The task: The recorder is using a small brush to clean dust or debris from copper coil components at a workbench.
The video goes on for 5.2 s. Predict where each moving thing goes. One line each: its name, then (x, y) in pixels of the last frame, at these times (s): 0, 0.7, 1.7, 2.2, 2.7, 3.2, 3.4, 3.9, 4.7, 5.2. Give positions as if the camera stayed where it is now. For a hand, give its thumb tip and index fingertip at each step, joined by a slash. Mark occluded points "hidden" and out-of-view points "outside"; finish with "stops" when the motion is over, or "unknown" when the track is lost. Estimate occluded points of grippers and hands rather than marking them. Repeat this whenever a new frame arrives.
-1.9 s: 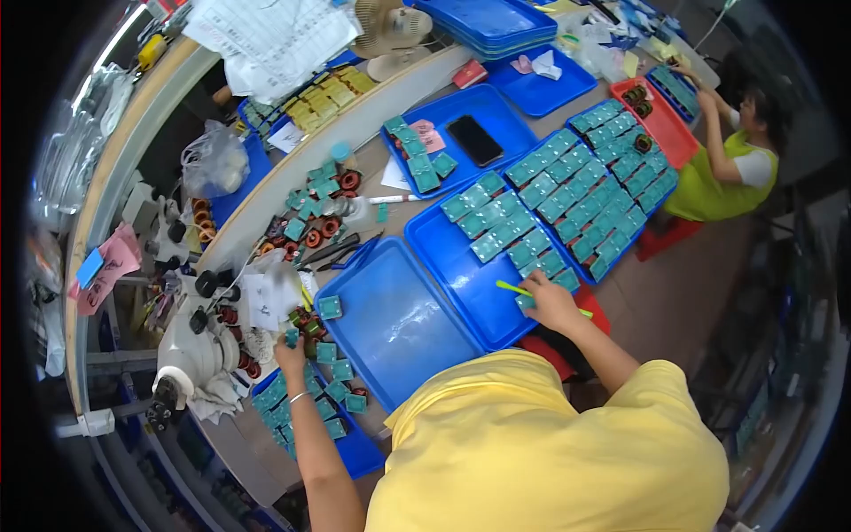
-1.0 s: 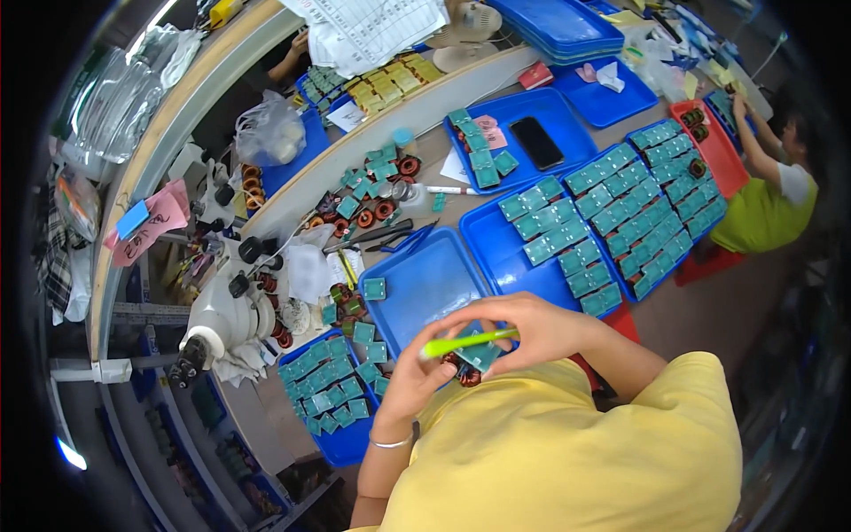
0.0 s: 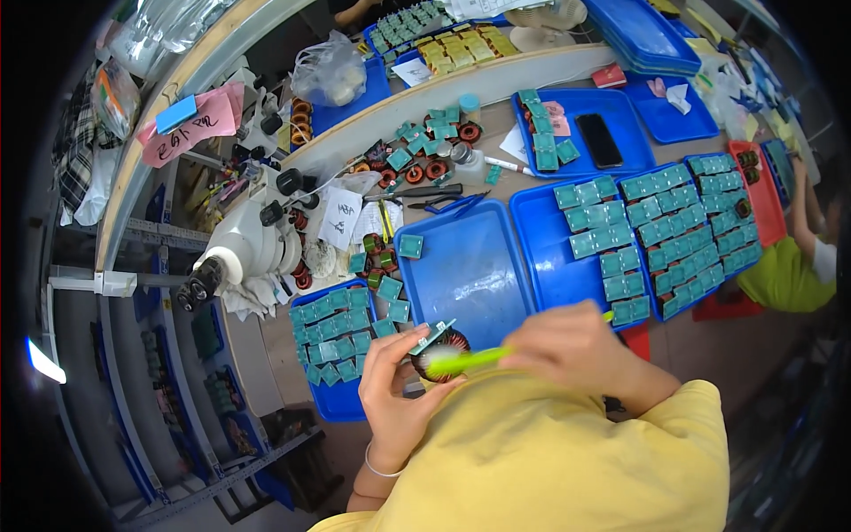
small lime-green brush: (489, 356) (505, 305) (470, 366) (502, 352) (472, 370) (473, 388) (475, 368) (459, 342) (476, 354) (486, 386)
copper coil with teal base: (440, 354) (423, 381) (454, 408) (420, 372) (417, 380) (410, 381) (401, 380) (433, 396) (457, 402) (439, 382)
left hand: (459, 375)/(424, 330) (454, 414)/(401, 356) (471, 447)/(428, 377) (446, 388)/(399, 366) (452, 411)/(398, 340) (442, 404)/(376, 379) (437, 398)/(368, 384) (459, 429)/(398, 376) (475, 435)/(421, 372) (456, 398)/(422, 380)
right hand: (511, 337)/(519, 327) (498, 345)/(501, 325) (470, 446)/(462, 365) (514, 348)/(534, 335) (493, 353)/(502, 343) (493, 388)/(507, 371) (499, 349)/(509, 343) (459, 420)/(438, 349) (476, 436)/(461, 360) (507, 392)/(516, 368)

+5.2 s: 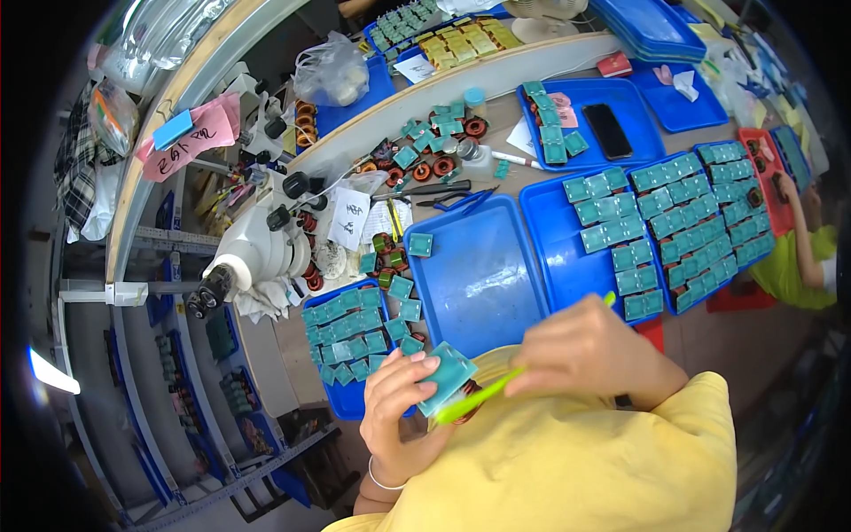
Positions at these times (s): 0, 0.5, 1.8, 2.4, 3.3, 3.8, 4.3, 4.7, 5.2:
small lime-green brush: (495, 388) (501, 328) (591, 282) (603, 280) (595, 249) (582, 256) (542, 323) (519, 327) (514, 358)
copper coil with teal base: (448, 384) (427, 378) (341, 406) hidden hidden hidden hidden hidden hidden
copper coil with teal base: (592, 239) (592, 239) (592, 239) (592, 239) (592, 239) (591, 253) (542, 395) (457, 369) (459, 355)
left hand: (465, 400)/(430, 384) (460, 405)/(395, 357) (341, 403)/(333, 397) (393, 377)/(385, 358) (326, 368)/(335, 353) (349, 344)/(336, 335) (508, 412)/(509, 337) (481, 393)/(439, 352) (474, 372)/(445, 340)
right hand: (516, 394)/(526, 370) (519, 339)/(531, 329) (603, 286)/(603, 316) (613, 283)/(610, 313) (595, 249)/(586, 232) (583, 264)/(582, 239) (542, 386)/(489, 317) (538, 331)/(544, 322) (532, 362)/(541, 365)

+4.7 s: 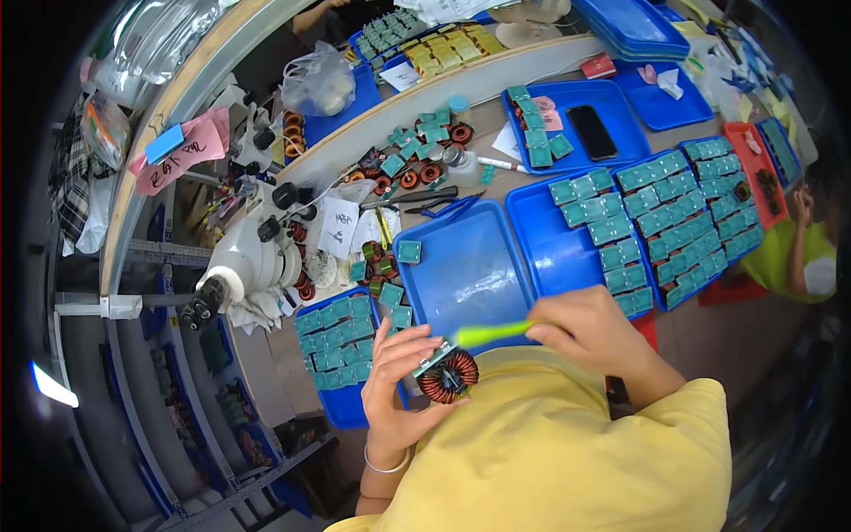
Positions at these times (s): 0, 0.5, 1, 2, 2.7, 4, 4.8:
small lime-green brush: (508, 330) (504, 360) (489, 379) (472, 346) (465, 368) (469, 368) (436, 346)
copper coil with teal base: (445, 371) (448, 358) (437, 366) (443, 393) (459, 400) (423, 382) (433, 389)
left hand: (473, 395)/(430, 357) (466, 375)/(435, 345) (465, 395)/(412, 354) (467, 439)/(423, 372) (480, 457)/(432, 372) (453, 407)/(398, 364) (456, 431)/(404, 368)
right hand: (526, 332)/(532, 323) (522, 363)/(531, 366) (509, 348)/(515, 341) (469, 432)/(461, 364) (476, 442)/(464, 371) (488, 361)/(499, 345) (453, 426)/(432, 357)

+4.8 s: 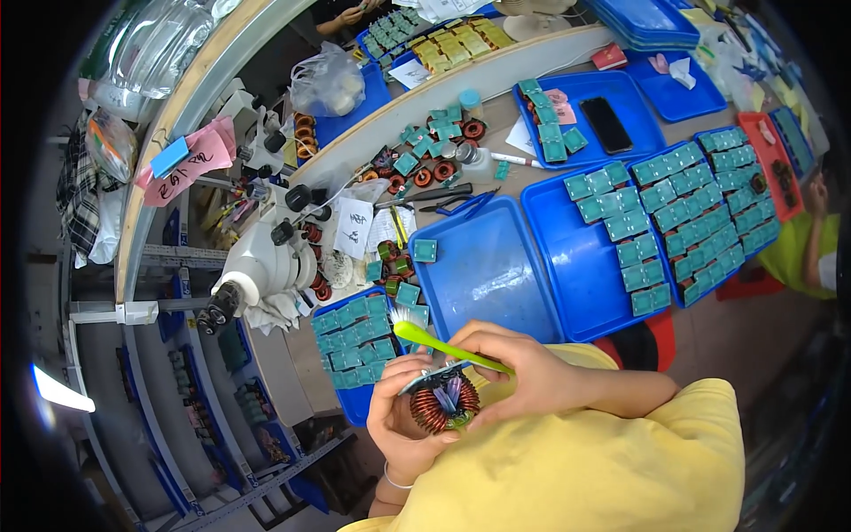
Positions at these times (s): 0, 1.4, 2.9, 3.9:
small lime-green brush: (449, 350) (466, 376) (489, 399) (488, 317)
copper coil with teal base: (443, 398) (459, 420) (429, 370) (449, 388)
left hand: (468, 435)/(417, 372) (485, 464)/(425, 389) (461, 382)/(417, 367) (482, 409)/(418, 362)
right hand: (466, 429)/(445, 360) (484, 457)/(474, 381) (513, 400)/(515, 392) (498, 388)/(481, 327)

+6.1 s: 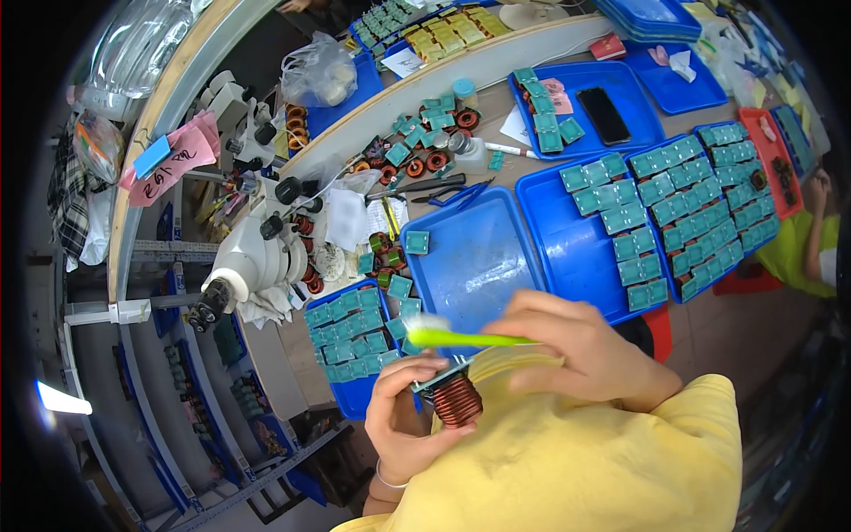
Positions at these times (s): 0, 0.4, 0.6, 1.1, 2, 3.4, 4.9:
small lime-green brush: (472, 340) (533, 321) (498, 399) (508, 326) (500, 359) (499, 374) (493, 352)
copper coil with teal base: (452, 394) (446, 386) (447, 384) (436, 384) (464, 420) (439, 387) (457, 397)
left hand: (481, 423)/(425, 373) (477, 405)/(423, 378) (478, 405)/(426, 379) (469, 409)/(410, 368) (490, 460)/(443, 391) (470, 414)/(407, 371) (487, 430)/(440, 370)
right hand: (500, 400)/(496, 354) (552, 335)/(558, 324) (527, 406)/(533, 383) (526, 336)/(538, 320) (494, 396)/(493, 373) (527, 410)/(519, 389) (521, 356)/(535, 350)

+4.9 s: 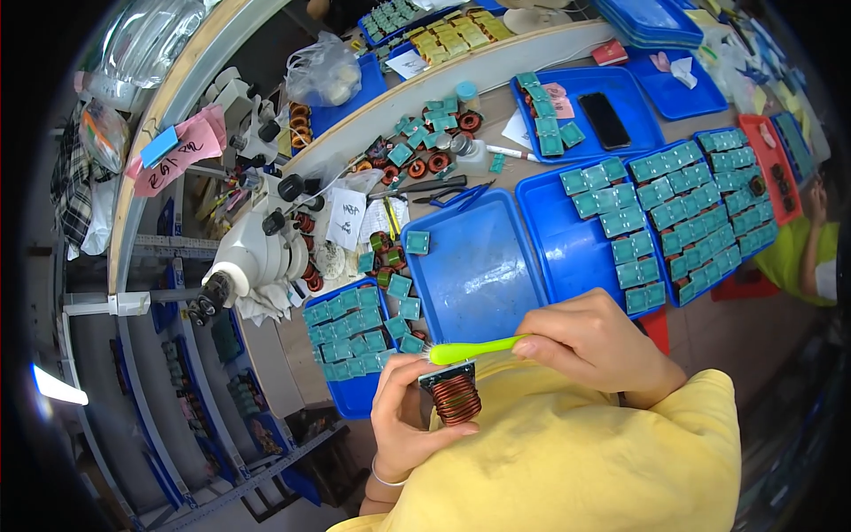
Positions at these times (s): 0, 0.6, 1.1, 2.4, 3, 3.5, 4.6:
small lime-green brush: (489, 347) (481, 408) (538, 307) (585, 257) (485, 286) (499, 360) (510, 308)
copper coil with teal base: (453, 394) (405, 372) (337, 401) hidden (324, 400) stops
copper coil with teal base: (624, 249) (624, 249) (624, 249) (581, 269) (460, 371) (434, 378) (441, 394)
left hand: (484, 427)/(437, 366) (395, 410)/(383, 342) (329, 407)/(326, 395) (347, 355)/(334, 345) (483, 398)/(449, 348) (456, 394)/(421, 365) (470, 426)/(423, 371)
right hand: (517, 352)/(531, 346) (502, 393)/(505, 388) (551, 314)/(554, 337) (583, 286)/(592, 237) (498, 322)/(495, 299) (508, 368)/(522, 348) (508, 340)/(511, 320)

